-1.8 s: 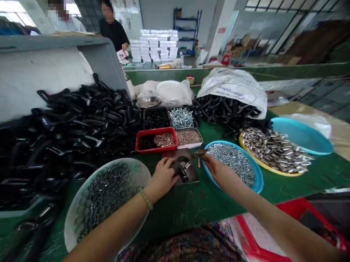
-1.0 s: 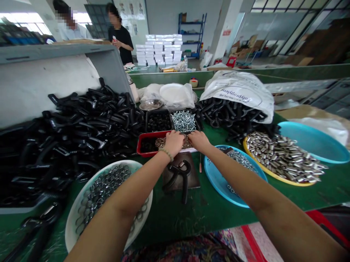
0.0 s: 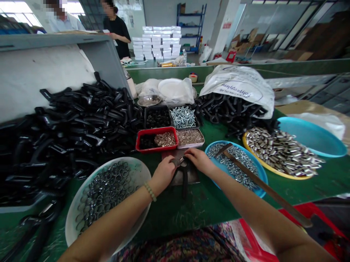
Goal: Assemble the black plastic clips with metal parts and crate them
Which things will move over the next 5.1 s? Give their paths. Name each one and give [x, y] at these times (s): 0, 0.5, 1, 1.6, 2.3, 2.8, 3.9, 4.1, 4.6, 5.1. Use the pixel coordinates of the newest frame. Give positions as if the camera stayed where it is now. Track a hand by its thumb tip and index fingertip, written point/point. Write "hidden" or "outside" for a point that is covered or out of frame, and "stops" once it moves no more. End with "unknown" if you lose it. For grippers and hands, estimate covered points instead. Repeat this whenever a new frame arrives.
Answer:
wooden-handled hammer: [253, 178] [253, 178] [253, 178] [253, 178] [212, 158] [194, 151] [216, 159] [216, 163] [214, 166] [202, 170]
left hand: [178, 165]/[179, 165] [177, 170]/[177, 171] [178, 175]/[179, 173] [179, 175]/[179, 173] [177, 175]/[178, 173] [177, 174]/[177, 176] [188, 130]/[186, 132] [190, 144]/[188, 145] [183, 167]/[183, 168] [178, 178]/[178, 170]
right hand: [186, 155]/[184, 155] [186, 155]/[184, 156] [185, 157]/[184, 158] [184, 159]/[183, 160] [214, 165]/[210, 155] [199, 163]/[193, 153] [217, 168]/[212, 162] [218, 171]/[212, 164] [215, 175]/[209, 166] [206, 180]/[201, 166]

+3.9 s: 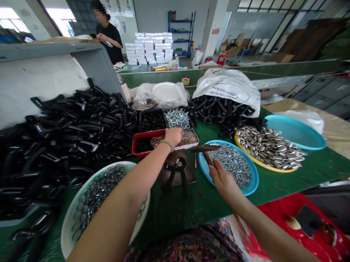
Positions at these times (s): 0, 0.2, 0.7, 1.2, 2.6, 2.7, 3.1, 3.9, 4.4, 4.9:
wooden-handled hammer: [208, 158] [209, 161] [206, 164] [196, 168] [243, 175] stops
assembled black plastic clip: [177, 170] [177, 170] [181, 171] [178, 170] [178, 165] [180, 170] [181, 174] [48, 213] [15, 244] hidden
left hand: [183, 132]/[181, 133] [184, 145]/[183, 146] [179, 168]/[179, 168] [174, 179]/[174, 171] [160, 156]/[160, 153] [164, 165]/[163, 163] [169, 170]/[169, 163] [52, 214]/[56, 213] [12, 253]/[12, 257] unknown
right hand: [210, 167]/[206, 161] [211, 169]/[206, 163] [208, 173]/[203, 165] [201, 178]/[196, 166] [185, 169]/[187, 169] [191, 166]/[190, 171] [190, 170]/[191, 179] [169, 126]/[169, 125] [172, 124]/[172, 125] [168, 130]/[171, 128]

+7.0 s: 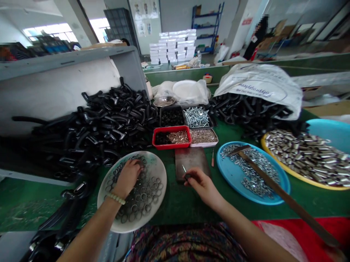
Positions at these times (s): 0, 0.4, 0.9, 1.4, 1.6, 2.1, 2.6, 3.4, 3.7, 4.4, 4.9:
silver bolt: [184, 170] [190, 172] [246, 171] [243, 169] [227, 167] [217, 171] [209, 169] [208, 163] [202, 172] stops
small black knob: [188, 176] [214, 178] [251, 180] [248, 178] [232, 177] [225, 177] [217, 176] [214, 171] [210, 181] hidden hidden
black plastic slotted handle: hidden hidden hidden hidden hidden hidden hidden [138, 123] [181, 157] [182, 169] [191, 172]
left hand: [141, 168]/[142, 170] [191, 174]/[187, 165] [235, 163]/[234, 158] [231, 159]/[231, 157] [225, 162]/[224, 159] [214, 169]/[215, 170] [204, 167]/[215, 165] [137, 119]/[137, 119] [190, 162]/[192, 154] [195, 162]/[186, 156] [202, 166]/[194, 161]
right hand: [188, 178]/[186, 175] [201, 190]/[190, 182] [256, 181]/[248, 173] [251, 179]/[246, 174] [236, 179]/[231, 173] [226, 177]/[219, 172] [217, 176]/[213, 172] [218, 171]/[214, 168] [211, 181]/[207, 178] [211, 187]/[200, 179] [213, 185]/[204, 176]

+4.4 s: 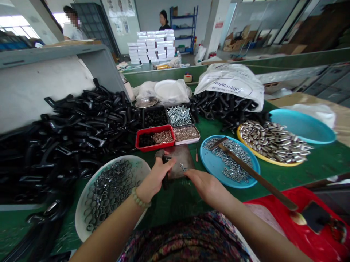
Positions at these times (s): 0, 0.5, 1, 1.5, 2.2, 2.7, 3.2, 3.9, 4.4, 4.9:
wooden-handled hammer: [247, 170] [247, 170] [247, 170] [247, 170] [247, 170] [247, 170] [247, 170] [247, 170] [217, 147] [200, 148]
black plastic slotted handle: [165, 169] [175, 170] [178, 175] [179, 173] [177, 159] stops
left hand: [177, 160]/[170, 155] [184, 163]/[177, 159] [188, 180]/[185, 170] [189, 177]/[184, 166] [180, 166]/[183, 157] [178, 166]/[177, 151] [178, 167]/[177, 153] [178, 167]/[176, 152] [178, 166]/[176, 154] [177, 166]/[178, 156]
right hand: [193, 182]/[184, 175] [196, 180]/[187, 172] [195, 183]/[189, 181] [192, 179]/[191, 172] [162, 135]/[162, 137] [170, 137]/[168, 137] [184, 153]/[181, 153] [181, 157]/[176, 154] [218, 154]/[216, 148] [203, 157]/[200, 149]

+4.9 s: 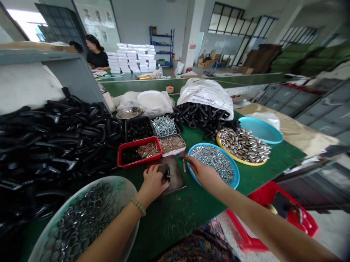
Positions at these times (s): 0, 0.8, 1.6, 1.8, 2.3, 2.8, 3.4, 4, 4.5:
wooden-handled hammer: [187, 159] [227, 166] stops
black plastic slotted handle: [165, 173] [167, 175] [176, 176] [174, 177] [165, 176] [170, 171] [169, 182] [167, 199] [167, 199]
shiny metal spring: hidden hidden [228, 132] [190, 164] [172, 171] [166, 163] [159, 163] [170, 174] hidden
black plastic curved handle: hidden hidden hidden hidden hidden hidden [213, 113] [200, 196] [186, 202]
left hand: [166, 181]/[166, 169] [169, 166]/[166, 162] [172, 160]/[174, 160] [177, 167]/[170, 159] [173, 176]/[166, 160] [175, 167]/[173, 165] [166, 165]/[165, 171] [174, 180]/[171, 185] [171, 178]/[168, 183]
right hand: [191, 168]/[187, 159] [215, 141]/[215, 140] [231, 135]/[227, 132] [196, 159]/[194, 161] [176, 166]/[178, 169] [206, 125]/[206, 124] [210, 117]/[209, 114] [178, 165]/[181, 178] [175, 164]/[172, 177]

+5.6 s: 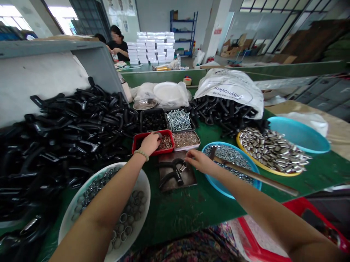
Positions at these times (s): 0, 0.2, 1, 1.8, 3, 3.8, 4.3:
wooden-handled hammer: [246, 171] [246, 171] [246, 171] [215, 158] [202, 152] [221, 148] [221, 148]
black plastic curved handle: [171, 164] [171, 164] [171, 164] [178, 163] [177, 161] [181, 179] [181, 179]
left hand: [160, 140]/[160, 140] [160, 136]/[160, 136] [171, 163]/[171, 156] [174, 168]/[178, 168] [171, 174]/[176, 169] [181, 144]/[178, 146] [185, 132]/[184, 134]
right hand: [185, 158]/[186, 159] [187, 161]/[188, 162] [185, 162]/[187, 164] [218, 164]/[217, 159] [202, 158]/[198, 153] [187, 138]/[186, 139] [186, 155]/[185, 157]

